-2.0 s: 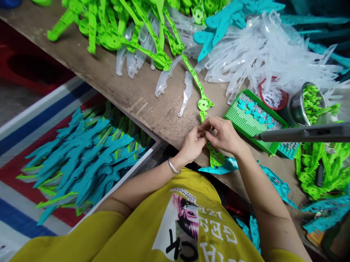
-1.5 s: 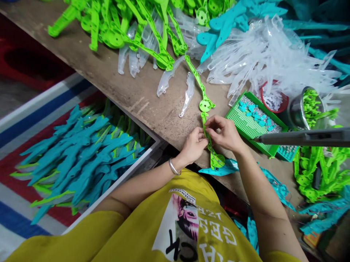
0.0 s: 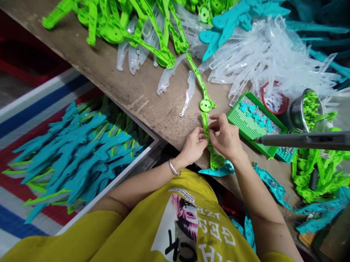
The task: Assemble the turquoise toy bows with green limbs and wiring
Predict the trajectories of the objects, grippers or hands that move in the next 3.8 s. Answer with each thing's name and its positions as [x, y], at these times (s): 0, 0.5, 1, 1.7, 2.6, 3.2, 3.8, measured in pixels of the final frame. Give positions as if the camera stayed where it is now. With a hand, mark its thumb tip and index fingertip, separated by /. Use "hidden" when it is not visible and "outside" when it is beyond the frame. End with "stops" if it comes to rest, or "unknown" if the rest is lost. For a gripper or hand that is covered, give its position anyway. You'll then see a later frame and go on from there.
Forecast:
left hand: [208, 142]/[208, 134] [208, 142]/[208, 134] [211, 140]/[208, 134] [217, 152]/[209, 135] [216, 152]/[200, 121] [217, 158]/[221, 142] [219, 174]/[227, 164]
right hand: [213, 131]/[208, 119] [212, 134]/[207, 122] [216, 136]/[212, 122] [217, 162]/[213, 159] [219, 161]/[216, 165] [225, 164]/[221, 165] [230, 165]/[228, 166]

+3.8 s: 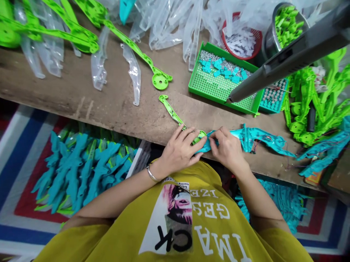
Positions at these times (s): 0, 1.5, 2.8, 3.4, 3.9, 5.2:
clear curved plastic limb insert: [134, 72] [134, 72] [128, 66] [142, 136] [166, 121] [177, 127]
left hand: [201, 152]/[207, 139] [204, 151]/[213, 137] [135, 87]/[126, 76] [135, 138]/[126, 123] [176, 128]/[170, 127] [187, 134]/[170, 122]
right hand: [211, 138]/[211, 140] [232, 135]/[226, 136] [236, 134]/[229, 132] [188, 149]/[178, 134] [209, 133]/[206, 131] [199, 129]/[198, 130]

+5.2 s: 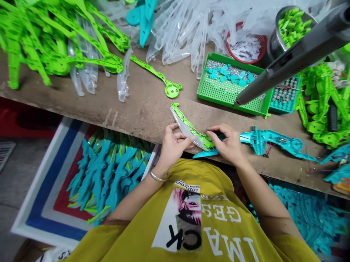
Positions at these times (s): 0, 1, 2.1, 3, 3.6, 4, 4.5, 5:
green bow limb cover half: [155, 72] [155, 72] [155, 72] [153, 81] [192, 88] [194, 108] [198, 114] [198, 114]
left hand: [197, 137]/[181, 126] [197, 137]/[173, 115] [188, 129]/[176, 113] [161, 85]/[167, 85] [197, 124]/[205, 119] [189, 134]/[193, 121] [200, 147]/[206, 141] [198, 145]/[208, 142]
right hand: [208, 132]/[207, 132] [200, 139]/[200, 136] [200, 140]/[199, 137] [200, 140]/[200, 136] [197, 125]/[193, 113] [208, 120]/[199, 114] [210, 138]/[203, 137] [211, 144]/[204, 138]

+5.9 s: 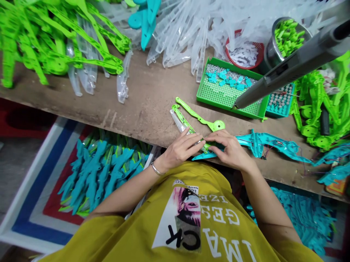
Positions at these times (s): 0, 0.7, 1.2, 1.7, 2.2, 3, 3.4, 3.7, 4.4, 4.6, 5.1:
clear curved plastic limb insert: [183, 129] [188, 135] [190, 134] [189, 132] [191, 132] [188, 130] [189, 130] [189, 130] [189, 132] [189, 132] [191, 135]
left hand: [195, 148]/[207, 144] [181, 119]/[161, 105] [192, 128]/[173, 107] [193, 130]/[171, 108] [194, 135]/[178, 111] [194, 135]/[175, 112] [195, 135]/[176, 113] [194, 136]/[175, 114] [194, 137]/[178, 114] [193, 137]/[180, 115] [191, 127]/[180, 111]

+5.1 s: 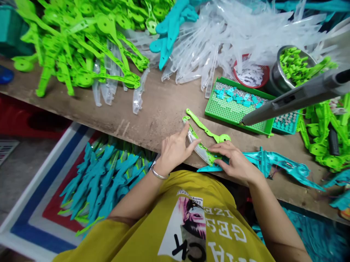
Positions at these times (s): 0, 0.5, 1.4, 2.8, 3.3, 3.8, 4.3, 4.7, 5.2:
left hand: [198, 140]/[189, 123] [201, 148]/[205, 143] [205, 158]/[204, 149] [204, 163]/[203, 155] [202, 160]/[202, 152] [202, 160]/[203, 154] [204, 161]/[203, 154] [204, 161]/[203, 155] [205, 162]/[204, 152]
right hand: [216, 160]/[206, 151] [213, 155]/[208, 149] [212, 151]/[211, 153] [215, 154]/[210, 156] [214, 157]/[208, 158] [220, 152]/[213, 152] [215, 153]/[209, 154] stops

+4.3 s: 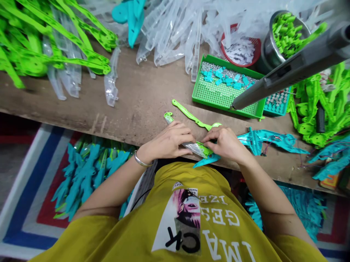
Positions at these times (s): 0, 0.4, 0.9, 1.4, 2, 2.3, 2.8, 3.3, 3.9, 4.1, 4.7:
green bow limb cover half: [196, 119] [196, 119] [196, 119] [198, 121] [187, 124] [185, 135] stops
left hand: [195, 152]/[194, 145] [195, 151]/[194, 145] [196, 153]/[195, 142] [166, 122]/[162, 110] [159, 113]/[161, 106] [162, 111]/[164, 105] [169, 115]/[165, 105] stops
right hand: [206, 142]/[201, 144] [205, 141]/[200, 144] [205, 142]/[200, 145] [209, 130]/[205, 124] [202, 136]/[194, 131] [198, 146]/[191, 142] [195, 146]/[190, 141] [183, 148]/[184, 128] [185, 148]/[182, 128] [185, 147]/[182, 127] [186, 145]/[180, 126]

